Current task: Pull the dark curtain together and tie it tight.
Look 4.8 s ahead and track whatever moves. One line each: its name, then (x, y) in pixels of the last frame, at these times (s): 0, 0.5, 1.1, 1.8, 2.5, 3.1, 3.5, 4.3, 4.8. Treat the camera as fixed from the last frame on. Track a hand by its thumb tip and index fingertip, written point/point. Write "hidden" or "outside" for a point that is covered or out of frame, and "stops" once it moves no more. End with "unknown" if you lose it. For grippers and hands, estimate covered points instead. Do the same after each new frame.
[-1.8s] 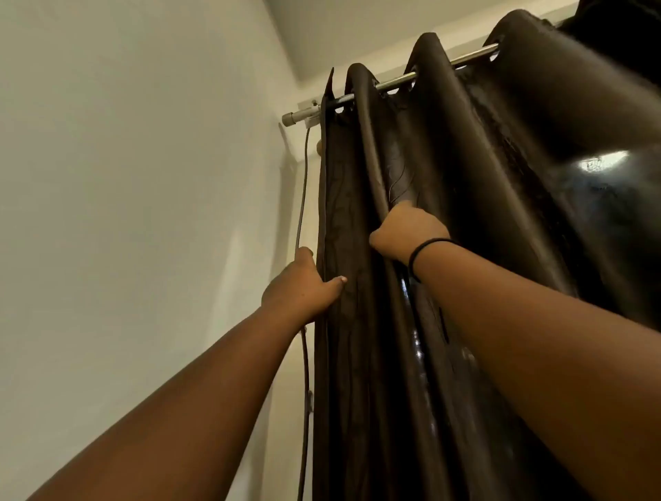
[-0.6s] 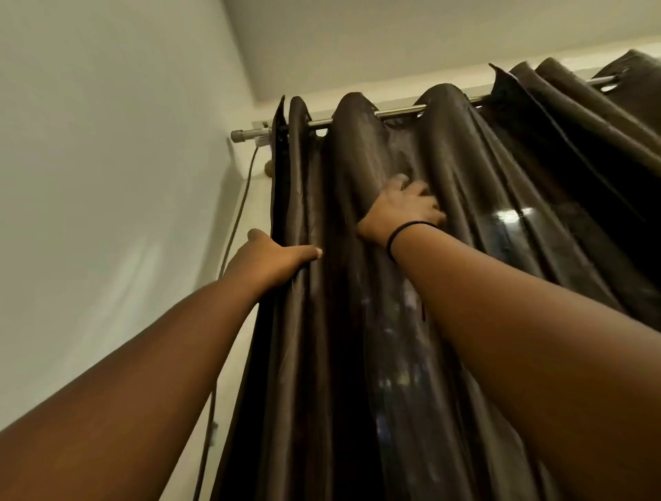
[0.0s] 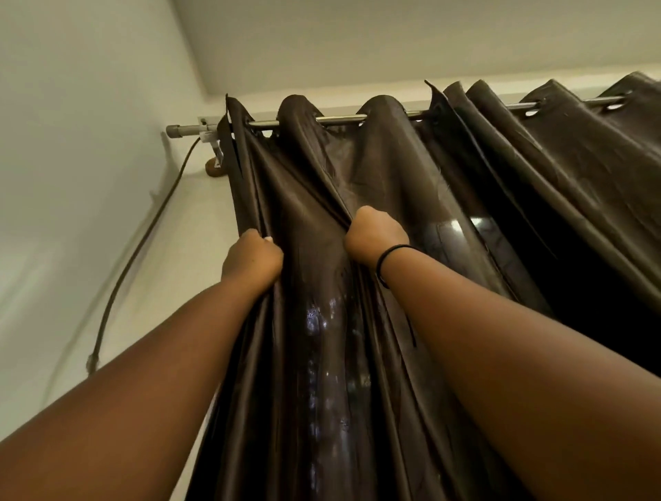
dark brown curtain: (346, 300) (352, 300) (256, 305) (302, 305) (203, 325) (289, 311) (200, 320) (228, 332) (207, 420)
left hand: (267, 235)/(257, 238) (303, 263)/(289, 251) (156, 264)/(153, 264) (252, 258)/(208, 210) (151, 258)/(132, 232) (233, 265)/(215, 245) (171, 263)/(166, 253) unknown
right hand: (358, 229)/(356, 229) (347, 247)/(357, 247) (164, 244)/(166, 253) (348, 250)/(365, 235) (161, 248)/(169, 245) (321, 238)/(345, 223) (199, 221)/(207, 222) (219, 211)/(207, 235) unknown

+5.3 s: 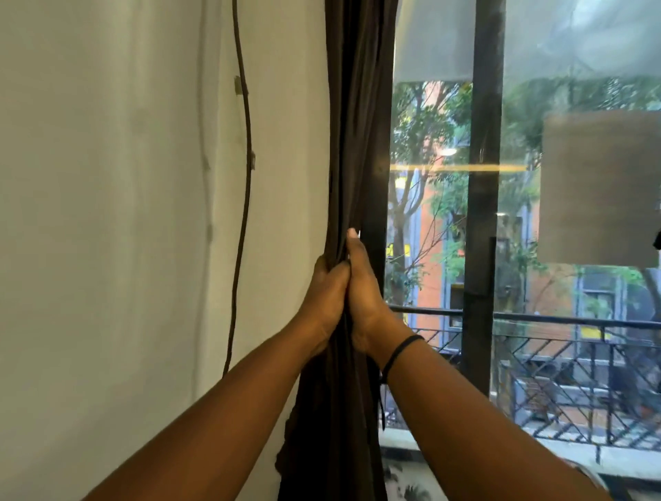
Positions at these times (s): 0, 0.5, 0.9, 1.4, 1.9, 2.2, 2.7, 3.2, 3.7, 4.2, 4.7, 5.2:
dark brown curtain: (351, 238) (370, 312) (373, 345) (320, 334) (302, 344) (350, 332) (408, 340) (372, 336) (338, 335) (346, 333) (374, 324) (415, 326)
brown fabric curtain tie: hidden outside outside outside outside (326, 414) (376, 472) (334, 474) outside (352, 458) (372, 477) (445, 446)
left hand: (354, 247)/(355, 245) (375, 324)/(314, 298) (340, 336)/(317, 331) (300, 436)/(277, 390) (247, 405)/(265, 398) (307, 378)/(318, 381) (384, 372)/(389, 385) (326, 398)/(348, 413) (307, 410)/(298, 403) (274, 400)/(306, 399) unknown
right hand: (353, 235)/(326, 231) (363, 318)/(350, 306) (370, 334)/(373, 330) (305, 354)/(297, 352) (298, 372)/(271, 374) (347, 366)/(358, 349) (417, 485)/(426, 382) outside/(371, 385) (300, 475)/(292, 433) (462, 423)/(431, 423) (398, 441)/(389, 410) (473, 412)/(479, 428)

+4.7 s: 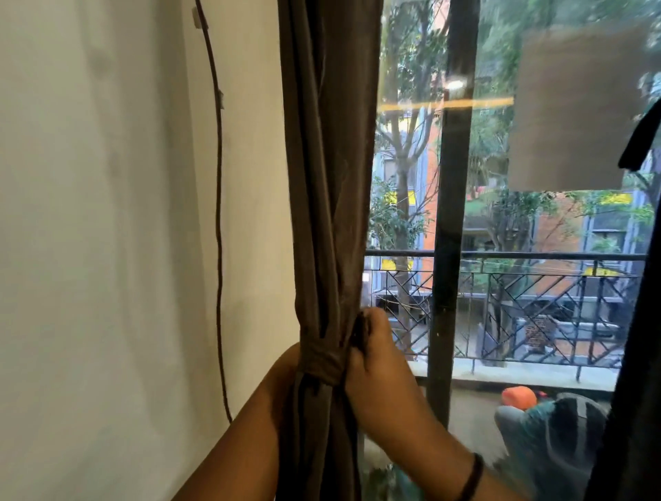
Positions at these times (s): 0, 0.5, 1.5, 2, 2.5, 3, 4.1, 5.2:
dark brown curtain: (330, 248) (372, 251) (307, 261) (257, 264) (263, 268) (341, 253) (297, 254) (320, 253)
brown fabric curtain tie: (325, 358) (402, 341) (344, 352) (268, 340) (274, 331) (369, 319) (297, 328) (323, 326)
right hand: (349, 336)/(341, 313) (412, 314)/(417, 326) (310, 362)/(337, 373) (291, 307)/(279, 320) (291, 377)/(296, 316) (373, 326)/(352, 317) (311, 323)/(326, 311) (313, 320)/(335, 318)

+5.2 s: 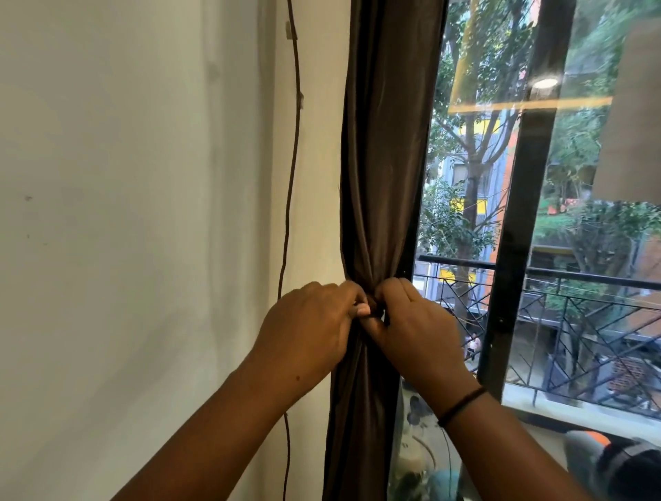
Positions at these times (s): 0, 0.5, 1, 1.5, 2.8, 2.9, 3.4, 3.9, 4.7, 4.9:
dark brown curtain: (374, 243) (350, 245) (353, 243) (368, 251) (379, 324) (379, 328) (361, 340) (353, 340) (364, 370) (364, 396)
brown fabric curtain tie: (370, 305) (363, 314) (357, 312) (363, 334) (379, 313) (366, 313) stops
left hand: (362, 293)/(369, 284) (358, 310)/(357, 295) (349, 307)/(349, 299) (357, 359)/(363, 340) (366, 383)/(357, 373) (352, 380)/(344, 360) (327, 355)/(337, 362) (313, 348)/(320, 355) (326, 403)/(315, 408) (317, 387)/(313, 395)
right hand: (362, 303)/(382, 305) (351, 314)/(367, 307) (353, 313)/(354, 312) (368, 301)/(369, 314) (376, 379)/(365, 383) (384, 373)/(376, 392) (358, 385)/(369, 394) (385, 360)/(397, 383) (398, 424)/(398, 417) (416, 410)/(414, 405)

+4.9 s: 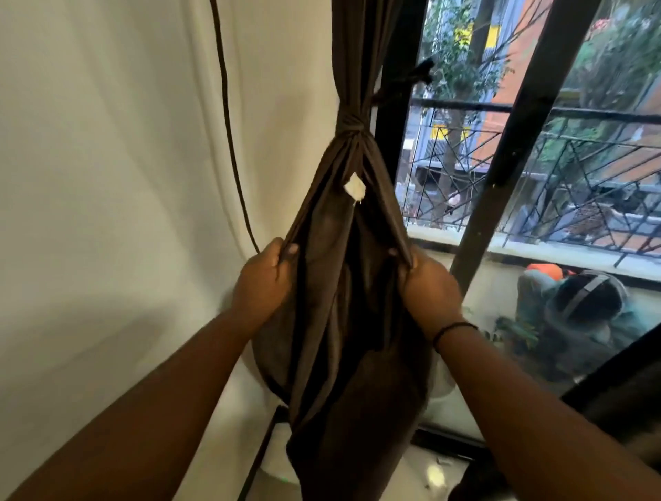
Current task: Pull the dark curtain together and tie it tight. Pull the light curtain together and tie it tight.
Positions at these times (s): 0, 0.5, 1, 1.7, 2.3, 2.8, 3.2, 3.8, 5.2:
dark brown curtain: (346, 248) (359, 180) outside outside outside hidden hidden hidden hidden
brown fabric curtain tie: (353, 123) (353, 123) (353, 123) (353, 123) (464, 47) (572, 61) hidden hidden hidden
left hand: (291, 243)/(289, 251) (336, 105)/(334, 85) outside outside (445, 49)/outside outside unknown
right hand: (403, 258)/(400, 254) (386, 119)/(390, 119) outside outside (445, 102)/(462, 97) outside unknown

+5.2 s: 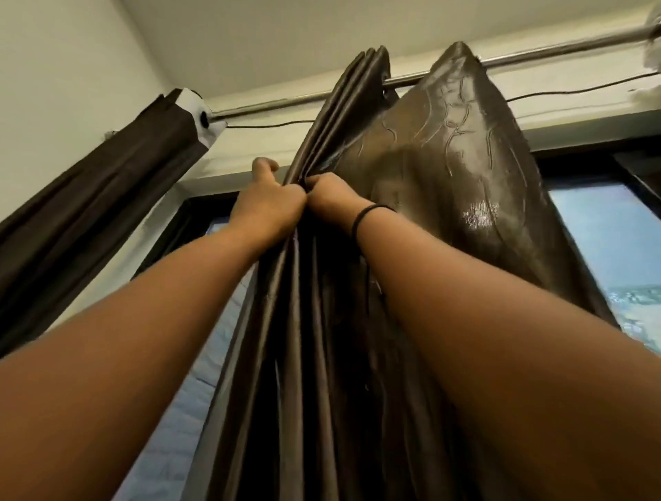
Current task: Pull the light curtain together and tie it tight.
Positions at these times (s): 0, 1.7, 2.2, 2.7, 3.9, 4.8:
dark brown curtain: (377, 289) (378, 270) (532, 273) (595, 293) outside hidden
left hand: (293, 191)/(277, 166) (372, 209)/(367, 203) (532, 206)/(520, 202) outside/(551, 180) unknown
right hand: (299, 197)/(293, 199) (308, 170)/(348, 185) (532, 166)/(512, 181) (581, 179)/(581, 195) unknown

